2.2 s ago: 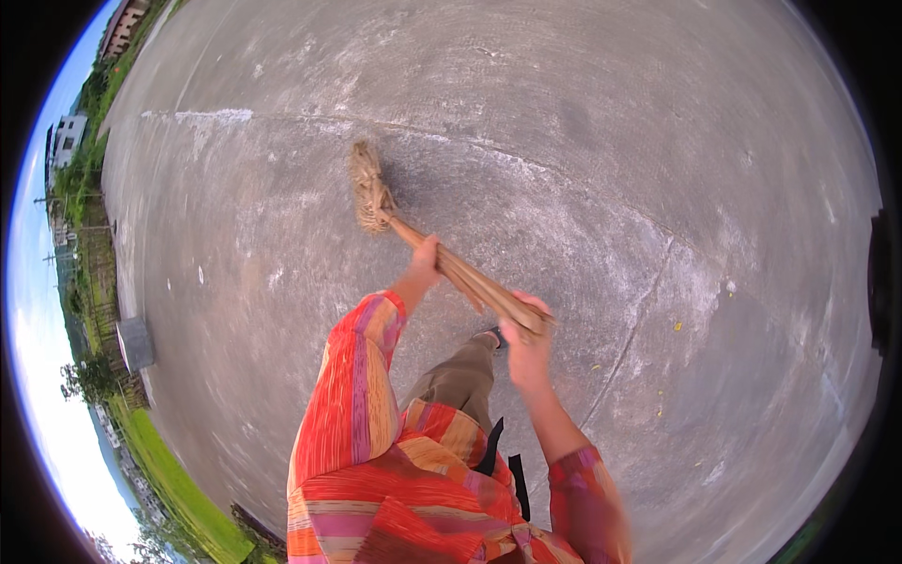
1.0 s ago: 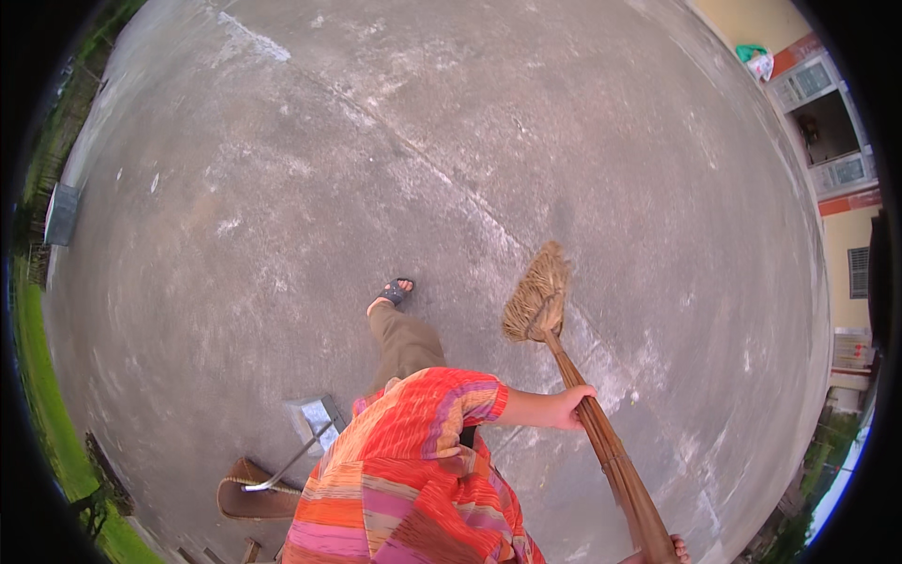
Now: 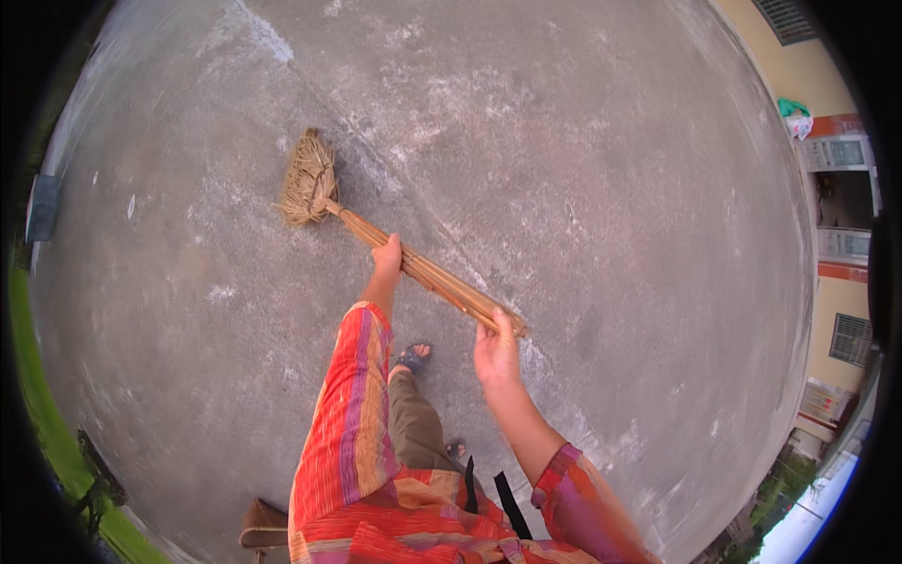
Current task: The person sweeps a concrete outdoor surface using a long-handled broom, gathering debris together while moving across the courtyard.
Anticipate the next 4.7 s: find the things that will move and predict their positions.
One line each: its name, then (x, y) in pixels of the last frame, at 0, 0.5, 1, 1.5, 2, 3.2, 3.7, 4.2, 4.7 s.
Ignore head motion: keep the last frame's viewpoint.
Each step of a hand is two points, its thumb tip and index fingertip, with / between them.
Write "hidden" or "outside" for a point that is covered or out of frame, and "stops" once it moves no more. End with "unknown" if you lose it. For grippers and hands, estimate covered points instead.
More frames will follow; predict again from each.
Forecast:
long-handled straw broom: (364, 230) (568, 419) (643, 389) (517, 212) (645, 391) (612, 456) (652, 523) (652, 524) (600, 508)
left hand: (398, 234)/(397, 242) (572, 430)/(567, 432) (642, 410)/(638, 413) (490, 227)/(485, 235) (615, 415)/(603, 419) (581, 450)/(572, 453) (626, 530)/(620, 531) (624, 515)/(619, 517) (569, 479)/(561, 477)
right hand: (501, 317)/(505, 310) (644, 561)/(648, 557) (719, 557)/(726, 548) (615, 333)/(629, 325) (675, 506)/(673, 515) (628, 536)/(629, 535) outside outside outside

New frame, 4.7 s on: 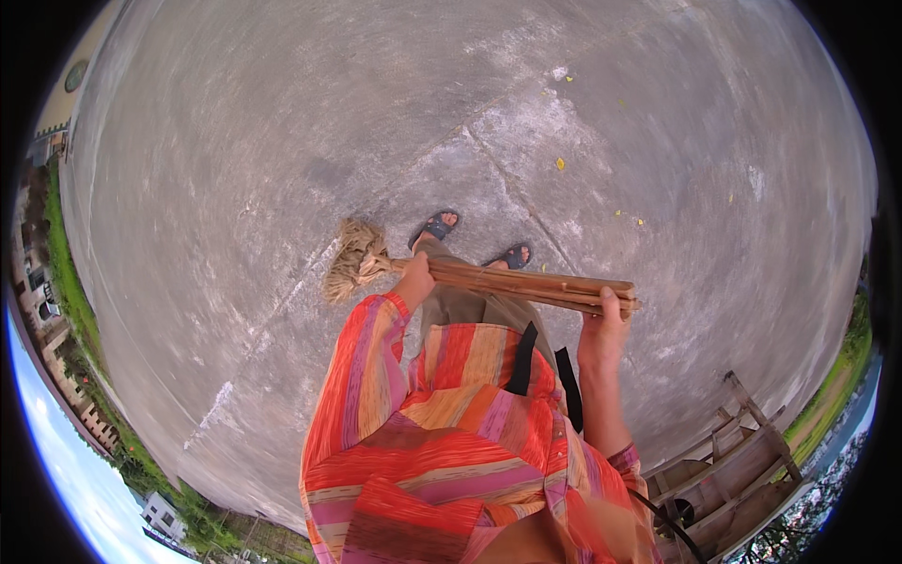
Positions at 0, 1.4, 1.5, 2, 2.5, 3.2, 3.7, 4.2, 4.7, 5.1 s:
long-handled straw broom: (406, 265) (424, 216) (466, 193) (574, 129) (369, 215) (547, 119) (392, 192) (570, 92) (391, 195) (531, 125)
left hand: (420, 254)/(421, 260) (452, 212)/(458, 216) (504, 191)/(506, 196) (616, 143)/(616, 150) (393, 215)/(395, 220) (593, 137)/(598, 146) (419, 200)/(425, 204) (612, 116)/(616, 127) (420, 205)/(427, 209) (568, 142)/(572, 150)
right hand: (607, 296)/(613, 287) (644, 260)/(658, 237) (720, 280)/(731, 260) (843, 394)/(850, 369) (581, 181)/(596, 164) (856, 390)/(864, 350) (610, 183)/(623, 167) (840, 387)/(854, 351) (622, 181)/(637, 160) (798, 266)/(804, 256)

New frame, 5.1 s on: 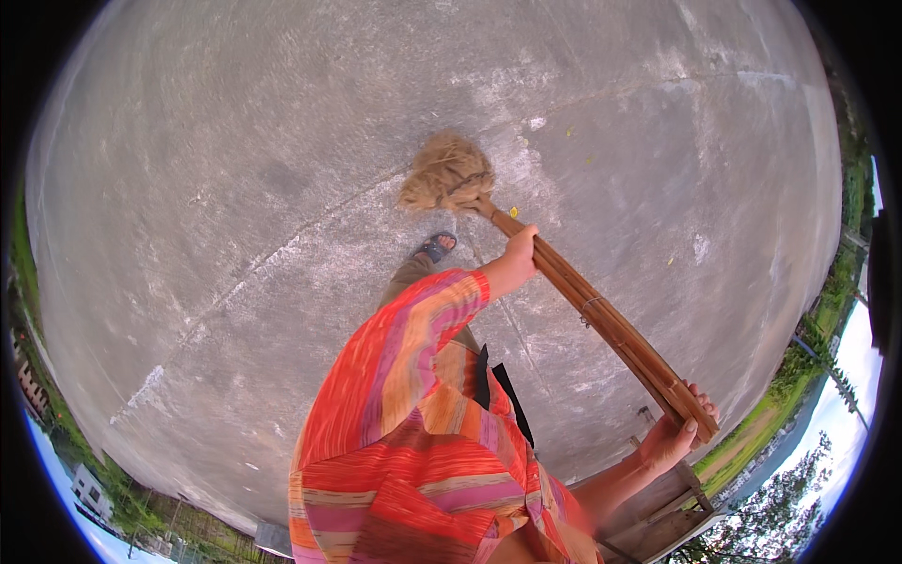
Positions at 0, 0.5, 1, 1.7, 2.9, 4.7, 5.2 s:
long-handled straw broom: (509, 226) (431, 172) (358, 159) (578, 253) (588, 273) (549, 361) (592, 417)
left hand: (535, 228)/(536, 235) (459, 176)/(464, 184) (379, 167)/(383, 173) (604, 276)/(599, 279) (599, 272)/(598, 278) (548, 338)/(551, 344) (601, 402)/(599, 402)
right hand: (691, 424)/(705, 407) (667, 419)/(680, 390) (506, 263)/(516, 239) (699, 486)/(700, 476) (695, 500)/(696, 491) (619, 505)/(623, 501) (643, 548)/(642, 544)

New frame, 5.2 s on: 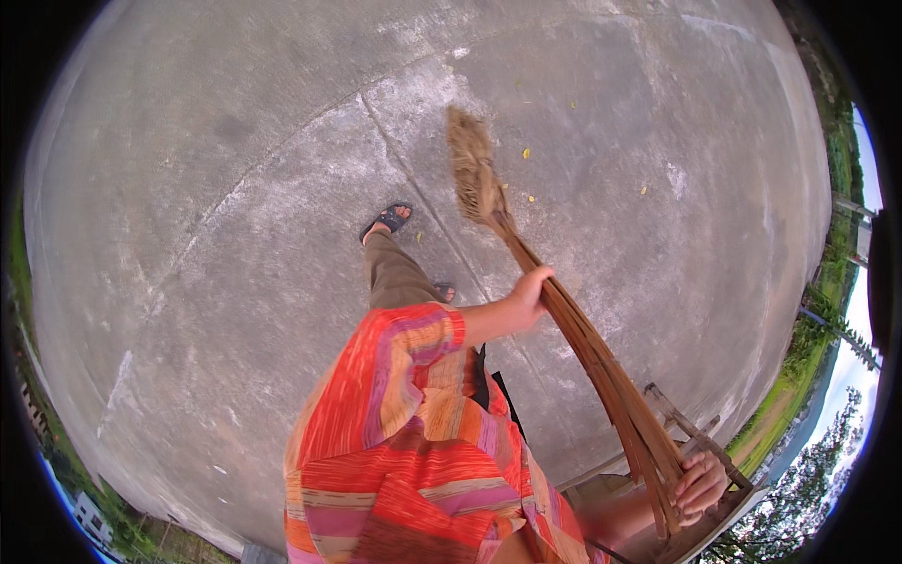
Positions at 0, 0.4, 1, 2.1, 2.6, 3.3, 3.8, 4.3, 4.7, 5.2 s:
long-handled straw broom: (524, 255) (396, 254) (505, 284) (238, 163) (342, 108) (257, 165) (420, 99) (515, 329) (477, 437) (425, 355)
left hand: (552, 268)/(551, 273) (412, 242)/(416, 248) (526, 285)/(525, 293) (267, 176)/(272, 181) (382, 138)/(386, 145) (282, 177)/(282, 179) (424, 116)/(420, 123) (490, 309)/(483, 309) (448, 404)/(438, 403) (405, 345)/(398, 340)
right hand: (690, 510)/(684, 504) (605, 402)/(616, 382) (657, 530)/(666, 516) (328, 176)/(355, 158) (456, 176)/(499, 173) (396, 175)/(423, 170) (447, 252)/(490, 252) (369, 477)/(391, 491) (374, 459)/(424, 458) (400, 442)/(418, 443)

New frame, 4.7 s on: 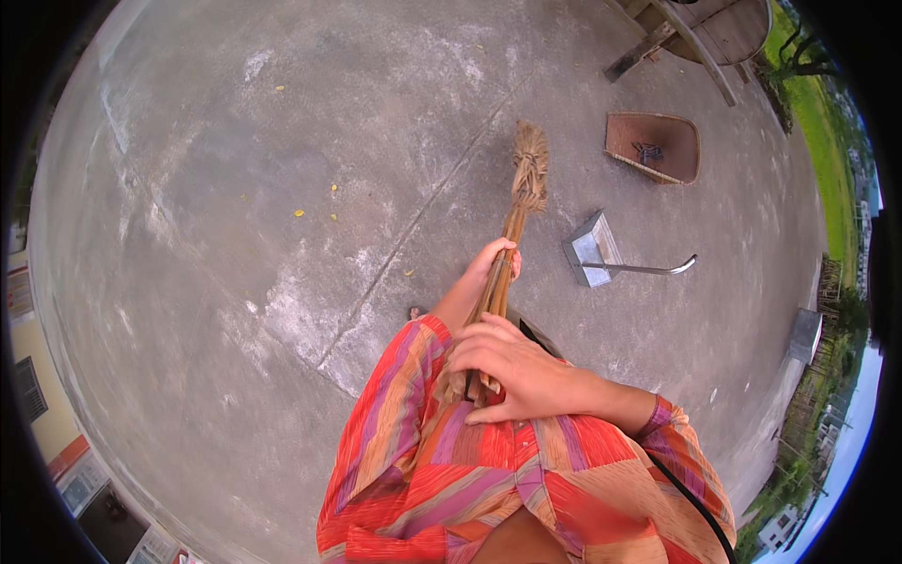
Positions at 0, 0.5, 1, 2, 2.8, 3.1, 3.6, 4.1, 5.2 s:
long-handled straw broom: (513, 228) (484, 265) (291, 293) (574, 180) (452, 69) (534, 80) (553, 85) (571, 34) outside
left hand: (513, 243)/(516, 253) (478, 289)/(474, 298) (291, 325)/(295, 330) (555, 192)/(547, 197) (446, 78)/(440, 97) (510, 70)/(507, 89) (534, 52)/(540, 65) (574, 12)/(561, 34) outside/(549, 2)
right hand: (478, 409)/(462, 365) (527, 327)/(526, 304) (403, 307)/(403, 289) (548, 182)/(542, 188) (405, 86)/(400, 95) (499, 91)/(494, 100) (515, 97)/(510, 103) (543, 43)/(539, 50) (544, 10)/(543, 15)

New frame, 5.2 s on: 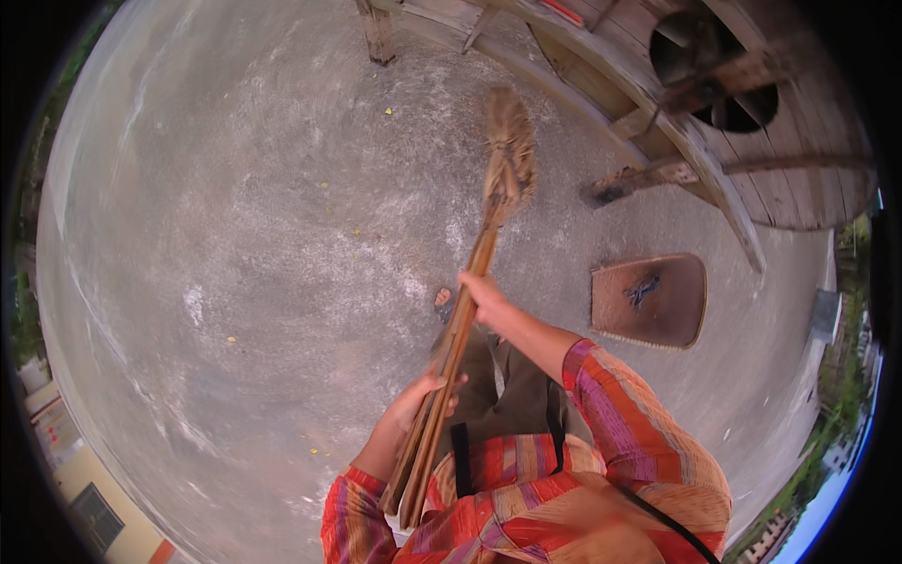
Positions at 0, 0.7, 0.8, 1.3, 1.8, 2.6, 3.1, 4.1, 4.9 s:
long-handled straw broom: (481, 254) (572, 134) (575, 126) (555, 139) (568, 121) (532, 253) (527, 268) (543, 213) (536, 148)
left hand: (448, 382)/(457, 360) (567, 209)/(574, 200) (571, 193)/(578, 188) (559, 196)/(568, 197) (567, 187)/(571, 180) (494, 416)/(492, 392) (469, 395)/(461, 370) (515, 327)/(508, 312) (525, 233)/(516, 215)
right hand: (462, 276)/(463, 279) (582, 143)/(588, 149) (585, 131)/(589, 136) (573, 141)/(570, 140) (580, 124)/(581, 128) (511, 315)/(517, 305) (500, 316)/(496, 305) (531, 246)/(531, 249) (545, 158)/(537, 160)

